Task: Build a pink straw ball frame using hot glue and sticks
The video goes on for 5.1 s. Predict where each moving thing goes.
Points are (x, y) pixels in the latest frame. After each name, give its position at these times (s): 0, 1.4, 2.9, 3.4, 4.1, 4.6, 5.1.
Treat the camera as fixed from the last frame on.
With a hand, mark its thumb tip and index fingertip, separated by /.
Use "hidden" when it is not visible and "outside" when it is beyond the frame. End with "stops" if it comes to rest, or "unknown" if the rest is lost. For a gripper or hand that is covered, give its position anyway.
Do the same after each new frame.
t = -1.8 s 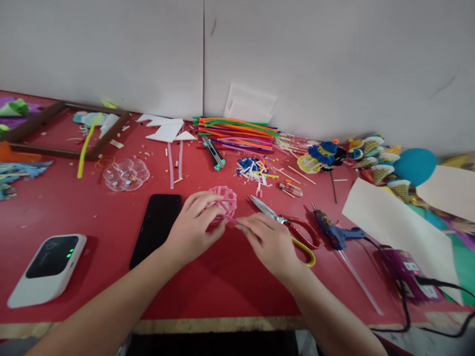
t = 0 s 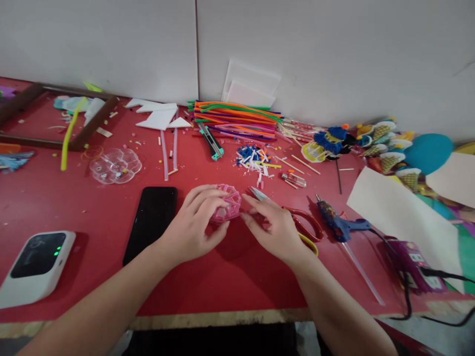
pink pipe cleaner and stick frame: (225, 204) (227, 215) (229, 205) (232, 201) (223, 212) (221, 216) (221, 217)
left hand: (224, 220)/(229, 210) (228, 231)/(229, 229) (234, 241)/(219, 181) (208, 194)/(216, 183) (210, 201)/(220, 190) (215, 200)/(218, 202) (216, 200)/(219, 203)
right hand: (244, 215)/(239, 198) (241, 225)/(236, 224) (248, 223)/(237, 228) (252, 219)/(244, 220) (249, 232)/(235, 238) stops

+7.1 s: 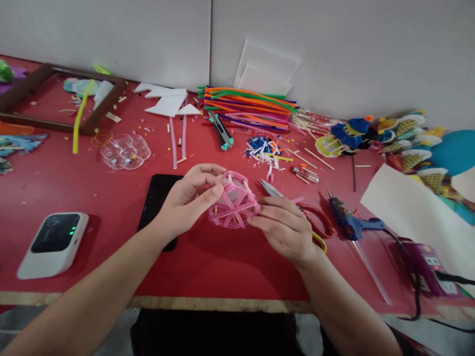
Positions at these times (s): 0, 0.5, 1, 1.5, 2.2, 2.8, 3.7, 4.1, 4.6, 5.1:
left hand: (226, 186)/(224, 195) (218, 186)/(220, 190) (213, 183)/(222, 189) (225, 189)/(222, 191) (228, 188)/(222, 191) (228, 192)/(219, 195) (224, 185)/(217, 193) (218, 184)/(222, 179) (243, 241)/(235, 179) (233, 218)/(239, 211)
right hand: (260, 219)/(248, 225) (259, 218)/(246, 223) (257, 218)/(245, 223) (258, 218)/(243, 224) (253, 224)/(239, 228) (251, 223)/(240, 225) (262, 219)/(246, 227) (260, 213)/(250, 220) (248, 217)/(240, 217) (251, 218)/(237, 216)

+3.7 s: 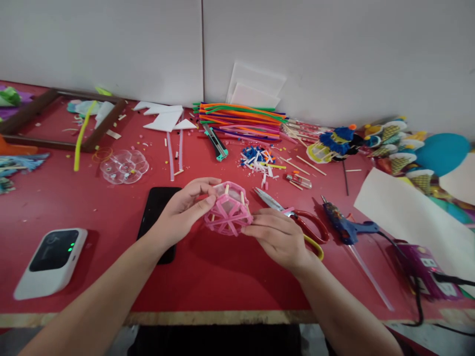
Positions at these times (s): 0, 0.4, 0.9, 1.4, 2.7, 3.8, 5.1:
pink pipe cleaner and stick frame: (229, 209) (232, 207) (229, 209) (229, 208) (233, 225) (228, 207) (228, 217)
left hand: (219, 196)/(213, 204) (212, 196)/(217, 190) (240, 250)/(229, 190) (229, 228)/(235, 221) (235, 239)/(245, 214) (239, 227)/(220, 183) (239, 248)/(237, 192)
right hand: (257, 228)/(242, 236) (255, 222)/(245, 229) (244, 226)/(236, 227) (247, 227)/(233, 225) (252, 230)/(243, 217) (248, 221)/(246, 223) (252, 228)/(250, 216)

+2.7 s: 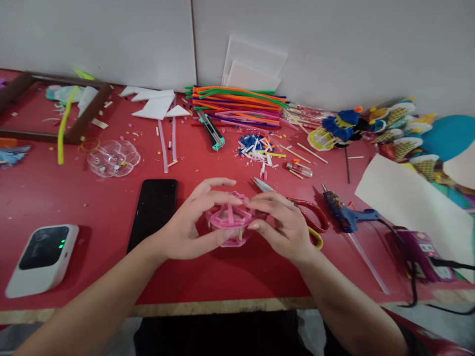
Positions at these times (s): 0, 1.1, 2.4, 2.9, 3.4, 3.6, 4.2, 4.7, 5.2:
pink pipe cleaner and stick frame: (229, 218) (224, 199) (224, 209) (226, 213) (232, 202) (232, 195) (236, 193) (232, 184) (238, 172)
left hand: (232, 232)/(242, 206) (236, 219)/(216, 174) (237, 241)/(233, 182) (237, 247)/(235, 188) (236, 236)/(229, 179) (232, 221)/(223, 174) (234, 228)/(226, 172) (220, 217)/(200, 164) (220, 187)/(210, 185)
right hand: (249, 222)/(240, 209) (245, 213)/(243, 214) (250, 220)/(248, 208) (252, 218)/(249, 211) (253, 224)/(252, 221) (254, 220)/(250, 219) (249, 219)/(246, 221) (246, 209)/(245, 211) (249, 197)/(246, 200)

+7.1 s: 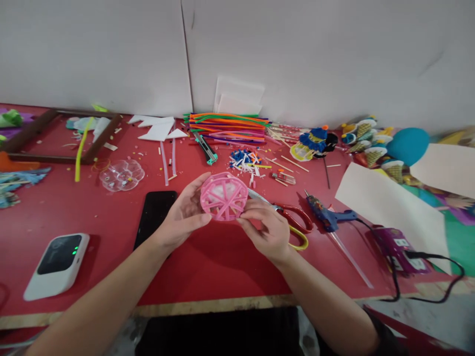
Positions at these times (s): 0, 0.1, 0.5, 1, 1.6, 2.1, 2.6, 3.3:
pink pipe cleaner and stick frame: (224, 197) (224, 198) (224, 197) (224, 203) (224, 212) (218, 201) stops
left hand: (216, 217)/(211, 177) (218, 216)/(211, 177) (220, 213)/(212, 179) (205, 198)/(209, 187) (214, 209)/(219, 188) (218, 206)/(214, 185) (226, 220)/(218, 193) (219, 216)/(220, 209)
right hand: (240, 218)/(238, 221) (241, 219)/(238, 220) (242, 218)/(240, 219) (248, 214)/(248, 217) (249, 206)/(248, 210) (241, 213)/(243, 200) (238, 214)/(231, 210) (235, 215)/(232, 217)

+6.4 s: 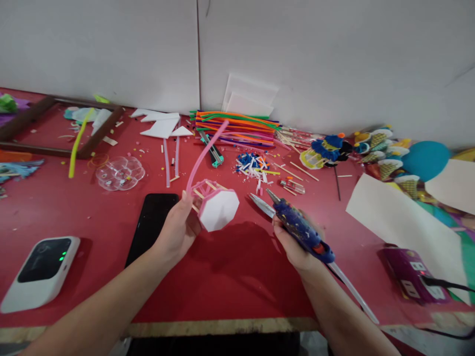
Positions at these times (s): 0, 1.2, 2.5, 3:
pink pipe cleaner and stick frame: (214, 206) (225, 217) (226, 223) (238, 223)
blue hot glue gun: (298, 226) (280, 231) hidden (301, 214)
left hand: (190, 185)/(205, 200) (208, 201)/(216, 202) (214, 204)/(220, 205) (217, 214)/(228, 217)
right hand: (272, 226)/(275, 229) (249, 228)/(257, 228) unknown

